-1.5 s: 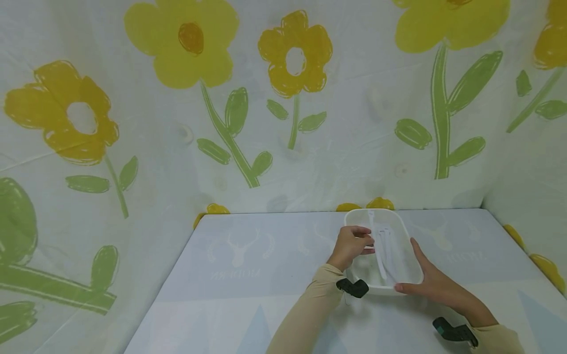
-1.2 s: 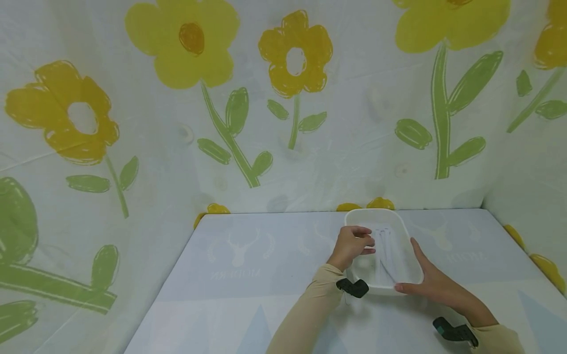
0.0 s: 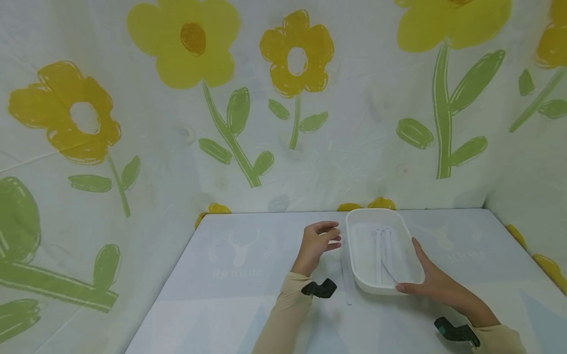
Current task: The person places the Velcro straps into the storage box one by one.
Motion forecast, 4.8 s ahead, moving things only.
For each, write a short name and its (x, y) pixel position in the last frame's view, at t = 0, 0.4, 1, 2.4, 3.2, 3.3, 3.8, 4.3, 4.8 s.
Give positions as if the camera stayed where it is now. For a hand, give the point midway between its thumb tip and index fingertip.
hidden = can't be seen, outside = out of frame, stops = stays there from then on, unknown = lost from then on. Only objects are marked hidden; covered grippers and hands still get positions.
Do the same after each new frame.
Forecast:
white Velcro strap: (345, 271) (345, 271) (345, 271) (345, 271) (345, 272) (345, 272) (338, 266) stops
left hand: (339, 229) (331, 233) (328, 240) (336, 254) (341, 262) (340, 263) (334, 261) (332, 263) (331, 267)

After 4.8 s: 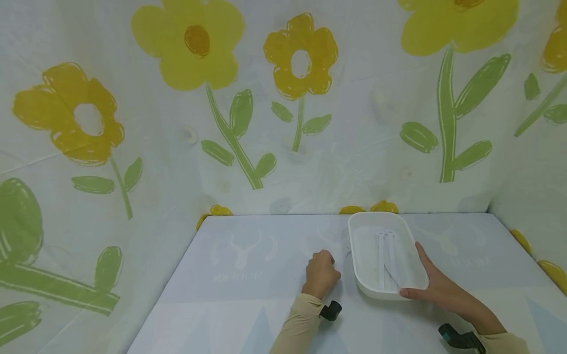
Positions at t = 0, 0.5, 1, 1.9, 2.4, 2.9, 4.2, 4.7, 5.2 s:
white Velcro strap: (338, 267) (337, 269) (332, 272) (336, 259) (338, 255) (340, 251) (355, 242) (365, 242) (375, 243)
left hand: (333, 271) (333, 271) (330, 263) (333, 252) (335, 248) (336, 244) (352, 234) (362, 235) (371, 237)

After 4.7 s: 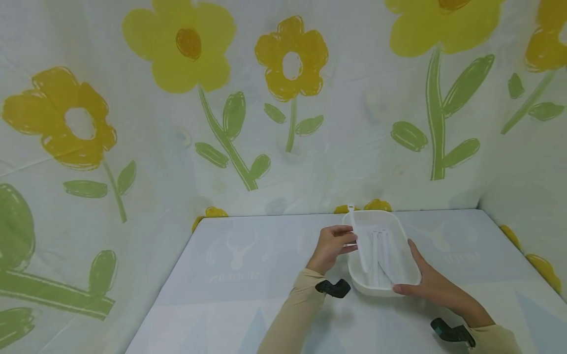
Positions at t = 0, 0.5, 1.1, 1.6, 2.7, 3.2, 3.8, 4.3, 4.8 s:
white Velcro strap: (358, 240) (368, 241) (378, 246) (381, 248) (383, 251) (382, 258) stops
left hand: (355, 233) (364, 235) (376, 240) (379, 242) (379, 241) (379, 241) (377, 239) (365, 232) (328, 220)
right hand: (401, 262) (401, 263) (402, 263) (402, 262) (401, 263) (402, 263) (402, 263) (402, 262) (411, 242)

